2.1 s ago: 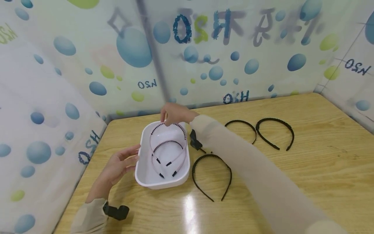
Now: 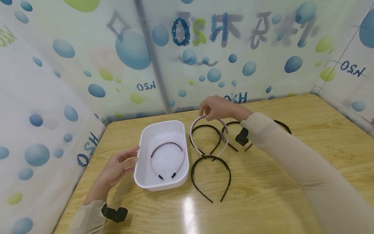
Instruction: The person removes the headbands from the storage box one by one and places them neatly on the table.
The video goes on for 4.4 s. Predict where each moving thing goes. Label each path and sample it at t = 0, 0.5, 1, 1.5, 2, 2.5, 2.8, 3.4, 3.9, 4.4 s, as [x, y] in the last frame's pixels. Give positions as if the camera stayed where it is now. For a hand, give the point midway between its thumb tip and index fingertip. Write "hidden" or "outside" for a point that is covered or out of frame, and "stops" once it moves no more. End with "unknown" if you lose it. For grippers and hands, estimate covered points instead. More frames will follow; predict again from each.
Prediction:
pink toothed headband with black tips: [209, 137] [219, 142] [229, 149] [237, 156] [244, 164] [249, 170] [251, 172] [252, 175] stops
right hand: [201, 117] [210, 122] [218, 128] [225, 134] [230, 142] [235, 148] [236, 150] [236, 153] stops

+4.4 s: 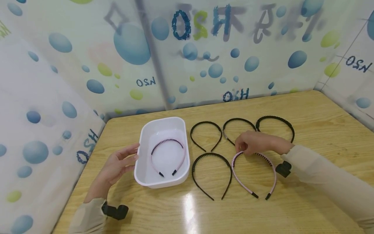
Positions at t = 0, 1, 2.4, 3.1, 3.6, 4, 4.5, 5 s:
right hand: [239, 153] [235, 148] [192, 135] [175, 133] [169, 133] [166, 133] [164, 133] [163, 136]

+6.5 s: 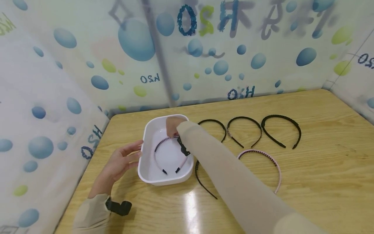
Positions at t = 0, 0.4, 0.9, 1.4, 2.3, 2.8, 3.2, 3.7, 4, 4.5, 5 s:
pink toothed headband with black tips: [171, 154] [171, 154] [171, 153] [170, 150] [167, 146] [167, 144] [171, 138] [179, 134] [184, 132] [194, 129] [206, 129]
right hand: [169, 135] [168, 136] [167, 135] [165, 132] [161, 127] [161, 123] [165, 118] [173, 113] [179, 111] [188, 107] [199, 107]

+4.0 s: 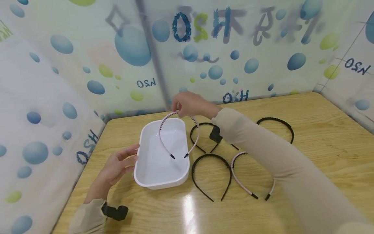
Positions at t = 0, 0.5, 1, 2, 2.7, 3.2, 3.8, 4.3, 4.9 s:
pink toothed headband with black tips: [179, 134] [188, 131] [200, 131] [233, 131] [254, 134] [267, 139] [280, 147] [288, 154] [295, 163]
right hand: [175, 114] [183, 110] [194, 109] [227, 110] [246, 113] [258, 117] [269, 125] [276, 133] [282, 141]

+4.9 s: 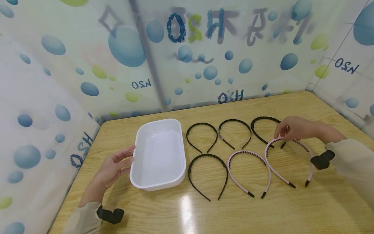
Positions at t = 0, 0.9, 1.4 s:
pink toothed headband with black tips: [289, 161] [293, 168] [293, 170]
right hand: [276, 140] [276, 148] [275, 149]

